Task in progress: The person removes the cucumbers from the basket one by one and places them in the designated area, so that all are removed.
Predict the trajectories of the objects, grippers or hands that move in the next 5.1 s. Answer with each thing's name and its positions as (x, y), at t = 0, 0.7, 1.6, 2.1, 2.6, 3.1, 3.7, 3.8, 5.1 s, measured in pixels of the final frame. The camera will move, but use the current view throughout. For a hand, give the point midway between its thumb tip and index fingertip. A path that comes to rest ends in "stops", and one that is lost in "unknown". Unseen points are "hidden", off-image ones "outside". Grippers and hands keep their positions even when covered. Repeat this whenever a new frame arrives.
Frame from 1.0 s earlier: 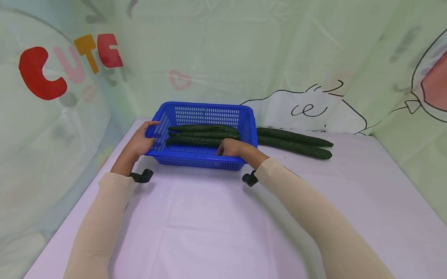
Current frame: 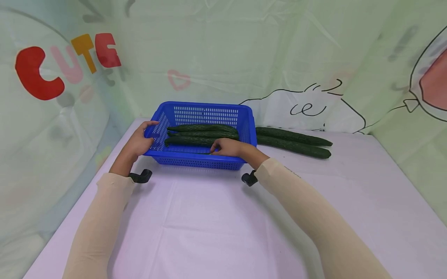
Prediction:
long dark green cucumber: (200, 153) (201, 152) (202, 152) (203, 148) (204, 144) (206, 135) (205, 134) (205, 134) (240, 133)
right hand: (222, 153) (220, 153) (220, 152) (222, 146) (223, 140) (226, 132) (226, 132) (226, 132) (272, 132)

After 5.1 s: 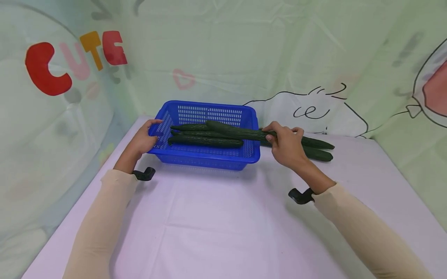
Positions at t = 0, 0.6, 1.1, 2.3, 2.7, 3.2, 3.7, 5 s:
long dark green cucumber: (244, 133) (269, 135) (286, 137) (296, 150) (294, 152) stops
right hand: (276, 133) (299, 137) (316, 137) (315, 148) (310, 151) stops

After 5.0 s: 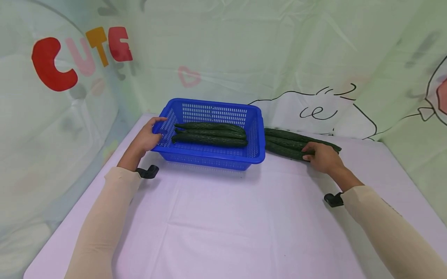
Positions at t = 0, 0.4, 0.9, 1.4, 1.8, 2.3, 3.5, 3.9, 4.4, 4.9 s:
long dark green cucumber: (210, 140) (210, 140) (210, 140) (210, 140) (210, 140) (210, 140) (210, 140) (209, 141) (208, 148) (207, 150)
right hand: (314, 154) (313, 154) (310, 146) (281, 138) (250, 141) (237, 142) (230, 144) (231, 145) (232, 148) (234, 149)

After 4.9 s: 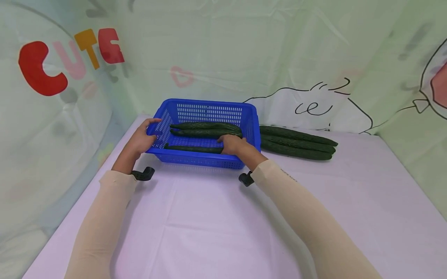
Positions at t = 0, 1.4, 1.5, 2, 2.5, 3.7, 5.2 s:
long dark green cucumber: (203, 150) (203, 152) (203, 152) (202, 150) (204, 149) (208, 141) (209, 132)
right hand: (229, 148) (228, 156) (227, 155) (225, 148) (221, 147) (225, 138) (229, 127)

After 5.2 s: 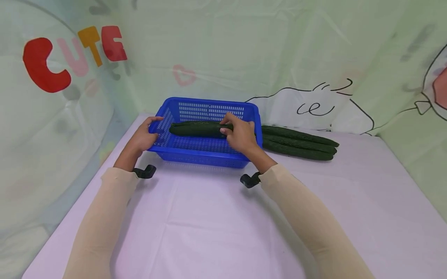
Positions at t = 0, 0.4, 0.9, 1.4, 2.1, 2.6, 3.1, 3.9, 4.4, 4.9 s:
long dark green cucumber: (212, 131) (215, 127) (239, 128) (270, 132) (295, 137) (301, 140) (297, 153) (292, 156) stops
right hand: (231, 126) (239, 123) (272, 127) (300, 135) (329, 141) (334, 144) (318, 154) (313, 157) stops

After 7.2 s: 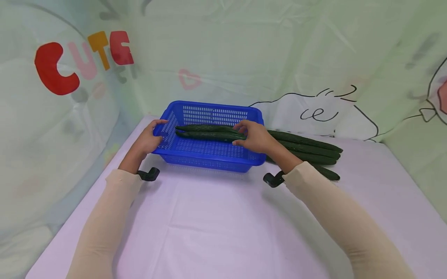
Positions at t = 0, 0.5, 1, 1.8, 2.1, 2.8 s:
right hand: (245, 136) (245, 128) (232, 119) (235, 131) (238, 134) (238, 136)

